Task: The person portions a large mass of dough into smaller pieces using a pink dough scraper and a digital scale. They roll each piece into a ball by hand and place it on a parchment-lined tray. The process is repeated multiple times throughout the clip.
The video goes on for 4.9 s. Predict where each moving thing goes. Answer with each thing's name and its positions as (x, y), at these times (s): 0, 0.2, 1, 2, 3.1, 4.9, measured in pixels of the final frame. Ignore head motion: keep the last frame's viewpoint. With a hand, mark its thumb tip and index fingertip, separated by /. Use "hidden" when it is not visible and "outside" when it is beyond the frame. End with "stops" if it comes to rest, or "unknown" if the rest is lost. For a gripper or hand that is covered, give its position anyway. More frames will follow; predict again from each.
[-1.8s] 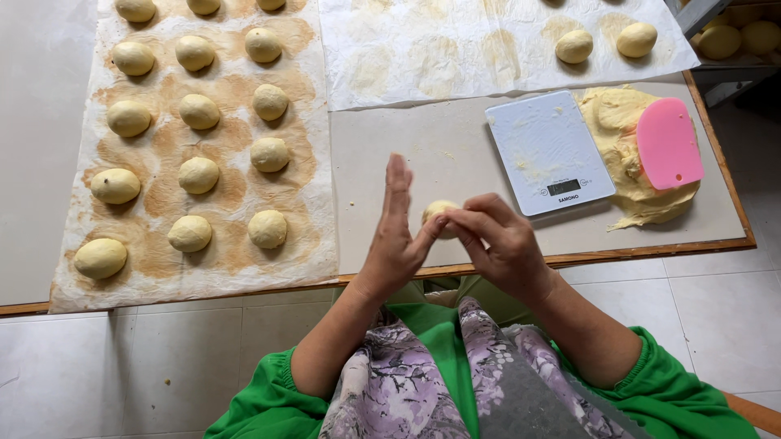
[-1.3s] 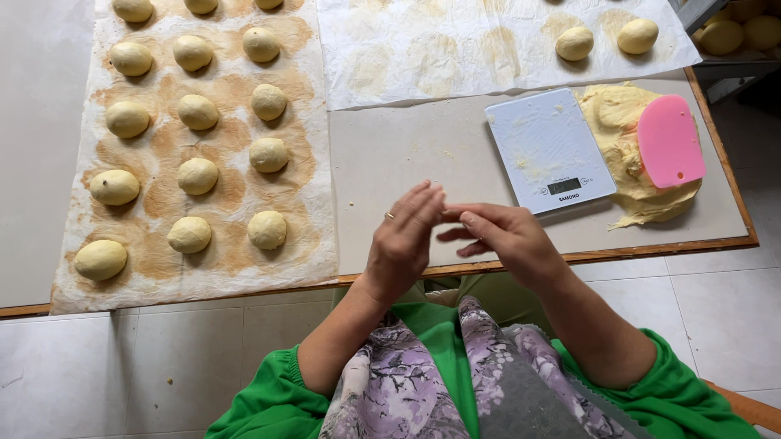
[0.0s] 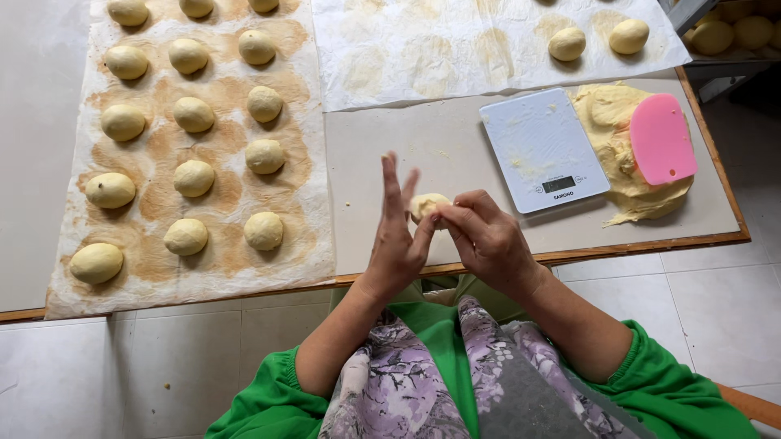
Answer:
round dough ball: (428, 210) (445, 223) (358, 21) (356, 8) outside outside
white digital scale: (543, 150) (543, 150) (543, 150) (543, 150) (471, 168) (469, 164)
left hand: (434, 211)/(385, 158) (440, 216)/(454, 192) (367, 6)/outside outside (427, 168)/(415, 163) (412, 199)/(417, 177)
right hand: (444, 218)/(436, 207) (444, 214)/(445, 214) (458, 198)/(466, 159) (460, 192)/(455, 169) (520, 147)/(513, 119) (455, 251)/(458, 210)

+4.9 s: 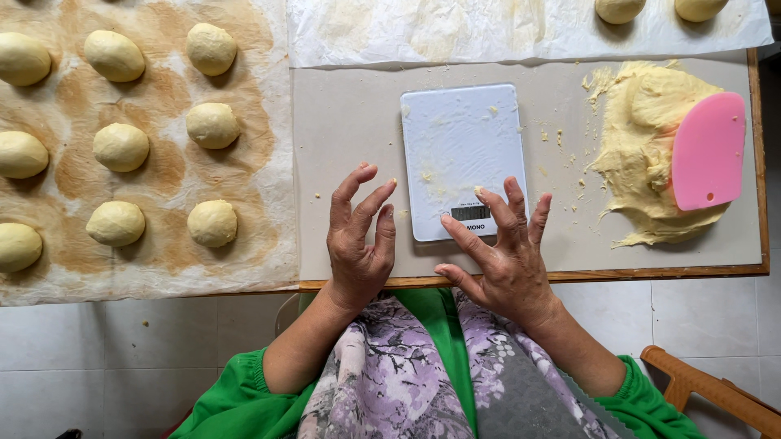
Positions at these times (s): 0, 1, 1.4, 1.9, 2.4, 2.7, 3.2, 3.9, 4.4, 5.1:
pink dough scraper: (709, 150) (709, 141) outside (624, 111) (740, 74) (689, 44) (615, 53) (775, 117) (704, 64) (605, 136)
large dough mass: (653, 154) (653, 154) (653, 154) (653, 166) (654, 164) (648, 164) (638, 164) (648, 165) (647, 167) (640, 182)
left hand: (387, 207)/(395, 183) (614, 219)/(612, 164) (663, 242)/(677, 183) (648, 218)/(678, 129) (627, 244)/(654, 168) (618, 251)/(648, 174) (618, 255)/(649, 176) (631, 250)/(664, 181) (621, 256)/(656, 187) (619, 249)/(678, 197)
right hand: (434, 266)/(443, 219) (690, 159)/(768, 118) outside (645, 134)/(641, 134) (754, 72)/(757, 67) (700, 40)/(697, 32) (616, 57)/(607, 53) outside (721, 58)/(719, 54) (642, 128)/(624, 129)

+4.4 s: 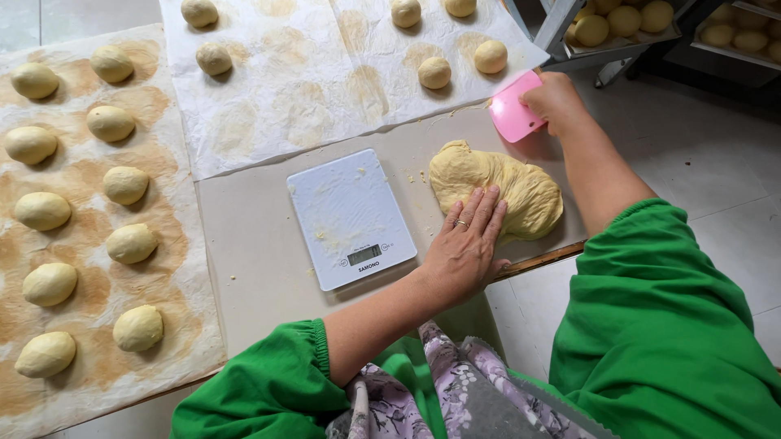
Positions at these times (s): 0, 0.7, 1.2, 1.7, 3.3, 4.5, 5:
pink dough scraper: (517, 106) (453, 176) (527, 233) (530, 186) (564, 154) (498, 219) (513, 211)
left hand: (508, 264)/(504, 203) (500, 259)/(515, 206) (493, 223)/(455, 164) (445, 227)/(448, 215) unknown
right hand: (525, 100)/(525, 97) (474, 164)/(465, 167) (538, 225)/(545, 225) (538, 178)/(543, 175) (567, 148)/(578, 151) (509, 222)/(541, 212) (523, 216)/(550, 199)

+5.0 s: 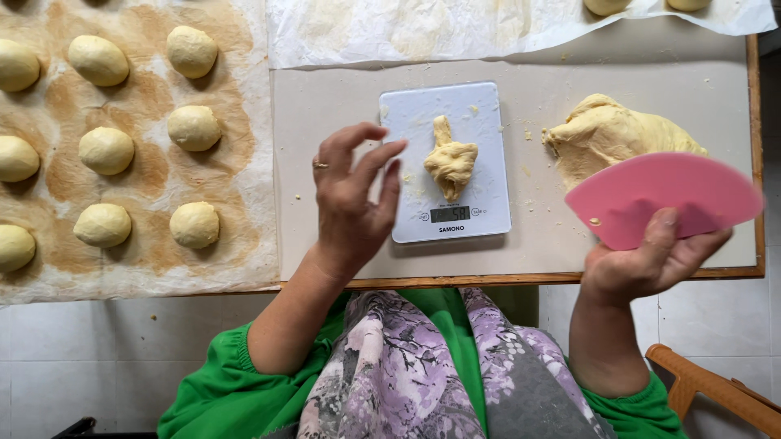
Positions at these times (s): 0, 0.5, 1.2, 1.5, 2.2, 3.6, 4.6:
pink dough scraper: (661, 199) (671, 110) (587, 110) (674, 103) (612, 96) (425, 144) (640, 178)
large dough mass: (628, 152) (625, 172) (653, 171) (639, 169) stops
left hand: (396, 162)/(403, 144) (540, 126)/(554, 134) (557, 128)/(558, 136) (512, 144)/(506, 127) (398, 148)/(391, 134) (447, 183)/(430, 187) (399, 177)/(368, 148)
right hand: (672, 210)/(729, 201) (689, 105)/(710, 89) (600, 103)/(620, 100) (680, 103)/(693, 105) (621, 107)/(644, 95) (448, 145)/(455, 145) (656, 182)/(693, 173)

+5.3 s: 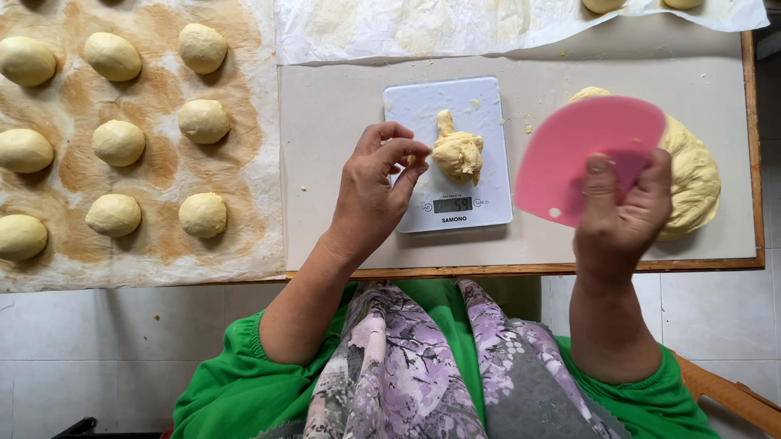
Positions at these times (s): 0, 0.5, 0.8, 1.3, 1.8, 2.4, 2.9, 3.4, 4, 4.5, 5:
pink dough scraper: (586, 159) (456, 140) (441, 134) (518, 112) (615, 147) (534, 143) (451, 131) (521, 110) (641, 146) (750, 142) (736, 138)
tiny dough scrap: (412, 160) (419, 157) (421, 158) (355, 135) (374, 158) (402, 153) (393, 151) (382, 149) (392, 159) hidden hidden
left hand: (422, 164)/(428, 152) (418, 163)/(388, 98) (423, 158)/(393, 92) (362, 142)/(307, 73) (376, 163)/(352, 115) (405, 158)/(410, 105) (421, 156)/(410, 89) (388, 152)/(360, 91) (399, 167)/(374, 107) (598, 141)/(672, 65) (610, 136)/(676, 68)
right hand: (601, 155)/(614, 157) (463, 130)/(474, 130) (449, 122)/(462, 116) (526, 109)/(535, 106) (632, 140)/(648, 140) (546, 134)/(557, 128) (460, 127)/(472, 101) (526, 110)/(542, 94) (657, 148)/(691, 129) outside (755, 136)/(779, 130)

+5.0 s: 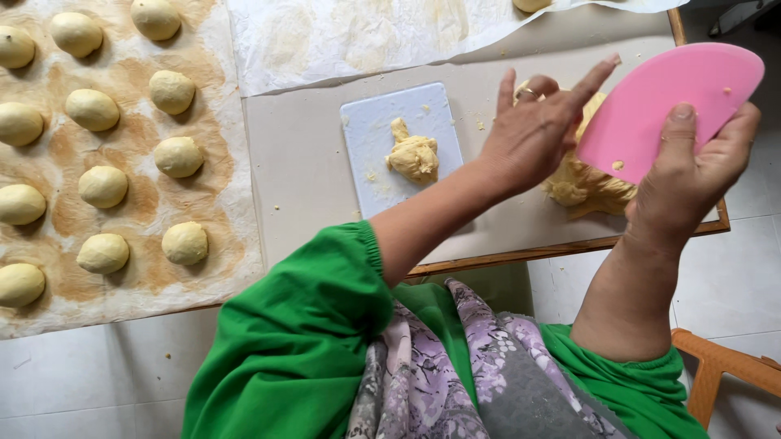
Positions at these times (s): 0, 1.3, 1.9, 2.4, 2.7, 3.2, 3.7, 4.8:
pink dough scraper: (668, 112) (398, 133) (560, 116) (517, 109) (429, 87) (435, 162) (476, 54) (774, 168)
lumpy dough portion: (412, 156) (412, 156) (412, 156) (412, 156) (412, 156) (406, 194) (265, 125) hidden
left hand: (562, 125)/(604, 56) (394, 169)/(391, 169) (337, 182)/(337, 160) (385, 204)/(344, 162) (446, 218)/(364, 166) (429, 209)/(348, 164) (287, 128)/(174, 92) (396, 94)/(334, 50)
right hand: (684, 108)/(704, 100) (402, 128)/(413, 112) (580, 111)/(592, 95) (532, 110)/(532, 85) (439, 81)/(432, 73) (434, 148)/(426, 146) (496, 39)/(501, 14) outside

